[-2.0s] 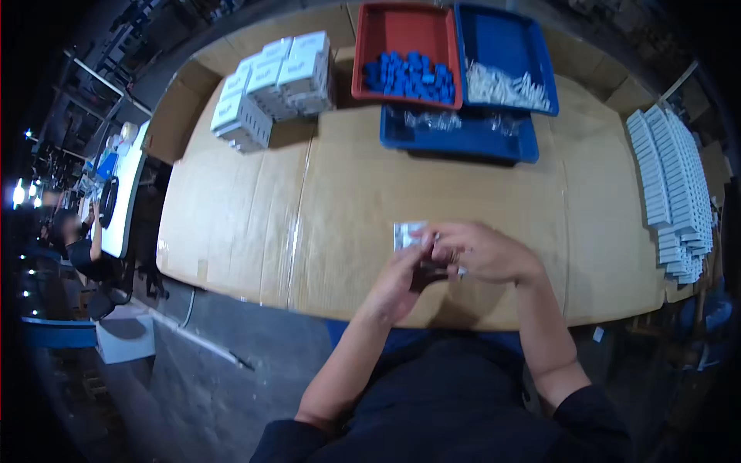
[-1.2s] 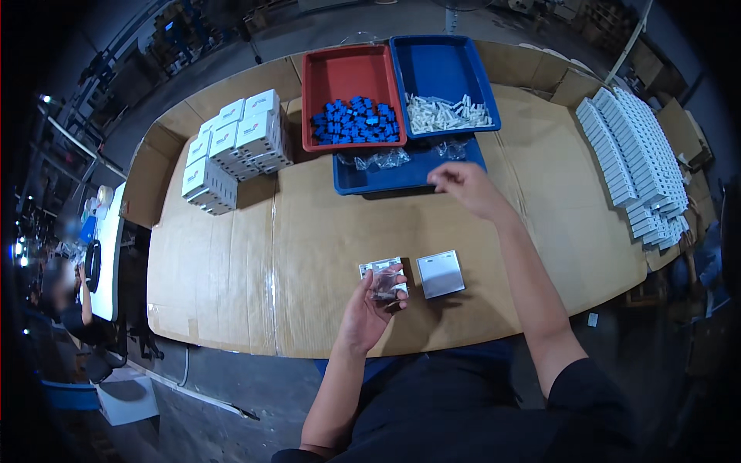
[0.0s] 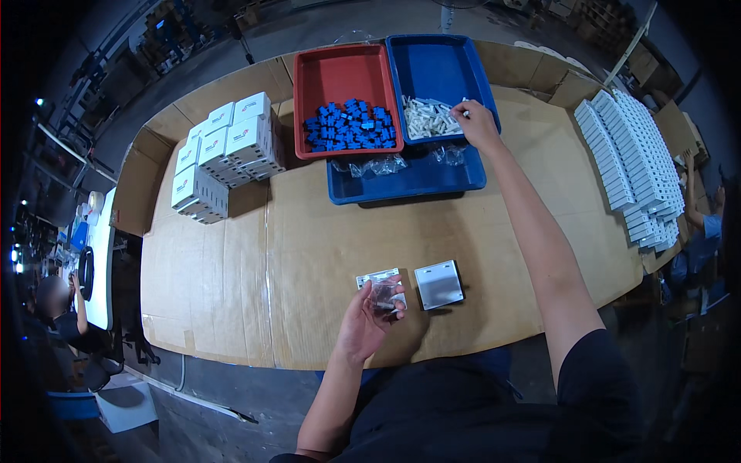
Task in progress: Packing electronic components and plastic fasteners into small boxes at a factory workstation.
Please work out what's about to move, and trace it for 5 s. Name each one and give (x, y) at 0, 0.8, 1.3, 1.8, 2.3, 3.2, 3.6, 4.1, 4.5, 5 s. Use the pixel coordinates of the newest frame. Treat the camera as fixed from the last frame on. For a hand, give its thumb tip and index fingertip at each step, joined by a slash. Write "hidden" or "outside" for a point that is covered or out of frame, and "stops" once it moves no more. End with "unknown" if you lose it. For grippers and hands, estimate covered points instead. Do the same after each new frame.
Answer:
small clear plastic bag: (386, 294) (367, 291) (382, 301) (386, 313) (386, 312) (383, 299) (377, 301) (376, 294) (376, 295) (384, 303)
white plastic wall plug: (465, 112) (404, 251) (382, 286) hidden hidden hidden hidden hidden hidden hidden
white plastic wall plug: hidden hidden hidden hidden hidden hidden hidden (455, 109) (411, 193) (385, 291)
left hand: (364, 282)/(394, 277) (350, 283)/(378, 271) (365, 289)/(391, 284) (372, 292)/(392, 288) (370, 289)/(392, 289) (364, 290)/(391, 286) (358, 290)/(387, 281) (352, 287)/(383, 275) (352, 282)/(386, 272) (371, 287)/(395, 285)
right hand: (453, 112)/(454, 112) (407, 254)/(397, 242) (395, 282)/(390, 275) (386, 301)/(375, 302) (383, 300)/(376, 301) (459, 125)/(452, 122) (449, 121)/(444, 119) (449, 113)/(448, 109) (419, 183)/(415, 176) (396, 288)/(388, 282)

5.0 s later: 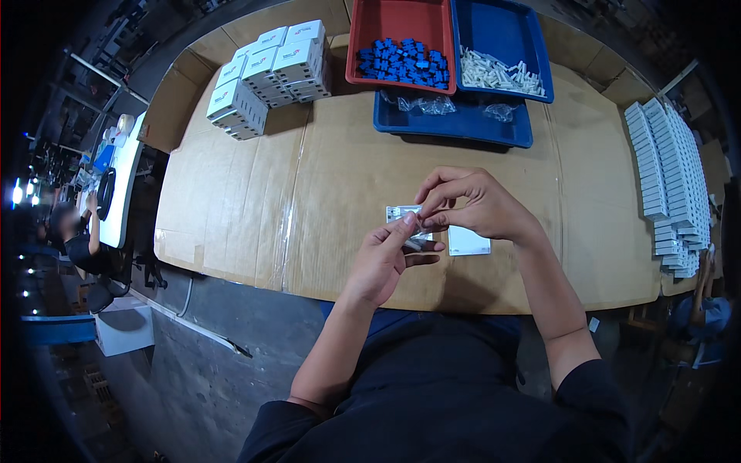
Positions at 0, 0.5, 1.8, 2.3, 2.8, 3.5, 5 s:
small clear plastic bag: (415, 235) (413, 244) (422, 256) (444, 214) (435, 214) (424, 227) (425, 221)
thin clear plastic sleeve: hidden hidden (520, 74) (521, 123) (445, 191) hidden hidden
left hand: (404, 214)/(429, 220) (403, 222)/(425, 225) (412, 246)/(434, 244) (429, 197)/(457, 195) (419, 192)/(450, 196) (413, 202)/(438, 207) (416, 214)/(416, 209)
right hand: (431, 220)/(423, 212) (425, 220)/(409, 230) (521, 76)/(517, 66) (539, 114)/(533, 111) (461, 184)/(459, 177) (439, 223)/(434, 215) (443, 209)/(440, 201)

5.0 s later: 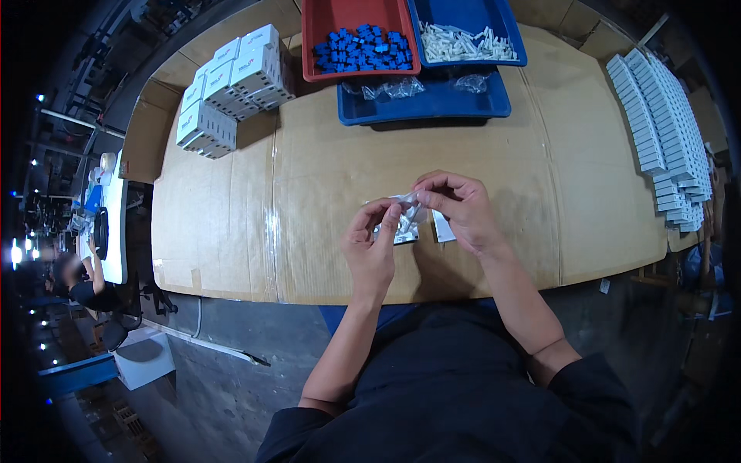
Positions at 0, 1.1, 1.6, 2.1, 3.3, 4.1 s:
left hand: (395, 208)/(394, 202) (395, 208)/(393, 204) (400, 210)/(399, 206) (390, 209)/(395, 206) (396, 221)/(391, 205) (394, 223)/(392, 207)
right hand: (422, 198)/(418, 191) (414, 206)/(411, 201) (414, 207)/(411, 204) (414, 211)/(410, 207) (412, 236)/(400, 207) (413, 221)/(408, 204)

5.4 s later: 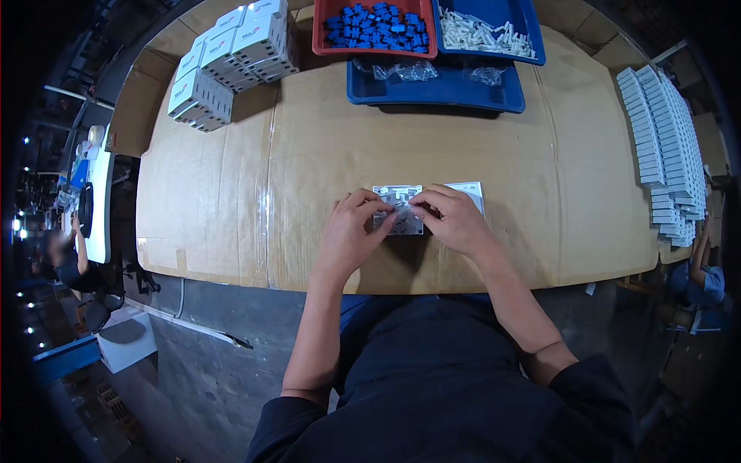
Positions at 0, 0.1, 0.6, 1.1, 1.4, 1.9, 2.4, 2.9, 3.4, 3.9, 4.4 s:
small blue connector: hidden hidden hidden hidden hidden hidden (421, 21) (436, 7) (456, 32) (464, 51) (393, 182)
left hand: (387, 219)/(387, 210) (387, 221)/(386, 213) (389, 242)/(386, 221) (390, 245)/(385, 223) (393, 243)/(384, 210) (402, 241)/(381, 192) (403, 241)/(382, 193) (402, 241)/(380, 193) (398, 240)/(379, 192) (400, 241)/(377, 194) (401, 239)/(370, 181)
right hand: (418, 212)/(417, 204) (417, 212)/(416, 205) (415, 222)/(417, 218) (420, 229)/(413, 224) (422, 212)/(423, 205) (434, 38)/(432, 31) (417, 27)/(420, 18) (440, 23)/(456, 18) (463, 41)/(472, 40) (491, 60)/(470, 49) (400, 192)/(399, 174)

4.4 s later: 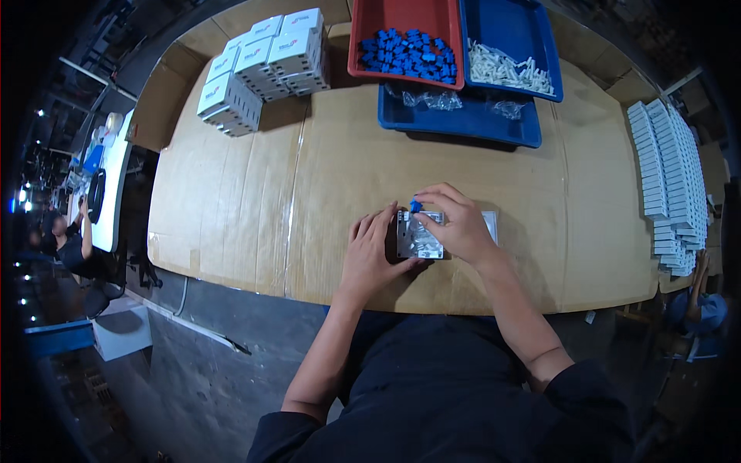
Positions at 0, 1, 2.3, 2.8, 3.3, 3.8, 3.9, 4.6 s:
small clear plastic bag: (424, 240) hidden (393, 245) (429, 253) (430, 254) (432, 257) (435, 254) (437, 251)
white square plastic box base: (420, 235) (416, 235) (395, 248) (431, 253) (432, 254) (433, 258) (436, 255) (439, 254)
white square plastic lid: (485, 229) (485, 229) (479, 217) (478, 221) (442, 236) (434, 244) stops
small blue connector: (416, 207) (405, 215) (416, 252) (450, 265) (453, 262) stops
left hand: (417, 261)/(393, 204) (415, 259)/(397, 204) (361, 238)/(383, 215) (387, 228)/(440, 224) (394, 228)/(439, 224) (401, 227)/(442, 223) (405, 226)/(445, 224) (410, 227)/(447, 225)
right hand: (421, 216)/(422, 199) (413, 234)/(408, 218) (473, 236)/(480, 202) (493, 202)/(451, 186) (446, 240)/(425, 215) (434, 245)/(416, 227) (435, 241)/(417, 225) (435, 236)/(419, 228)

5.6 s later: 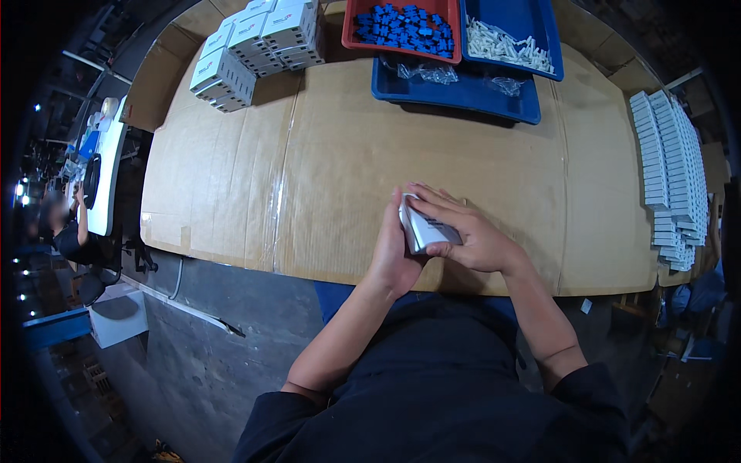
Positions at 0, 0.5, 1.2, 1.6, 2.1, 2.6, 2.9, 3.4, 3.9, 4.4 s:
white square plastic box base: (426, 229) (440, 225) (461, 218) (445, 225) (444, 230) (441, 220) (437, 231) (438, 238) (430, 175) (511, 178)
white square plastic lid: (433, 227) (445, 232) (460, 224) (446, 234) (445, 239) (441, 229) (438, 240) (441, 247) (437, 183) (516, 183)
left hand: (395, 191)/(432, 191) (449, 238)/(448, 209) (438, 237)/(424, 191) (439, 243)/(429, 208) (437, 249)/(428, 218) (429, 239)/(416, 209) (436, 246)/(431, 221) (405, 212)/(437, 214) (424, 208)/(415, 184) (426, 242)/(424, 221)
right hand: (427, 249)/(411, 199) (452, 226)/(443, 196) (460, 228)/(472, 183) (461, 245)/(463, 211) (455, 249)/(459, 217) (456, 238)/(461, 199) (443, 245)/(443, 216) (455, 246)/(454, 217) (437, 217)/(464, 163) (494, 203)/(526, 164)

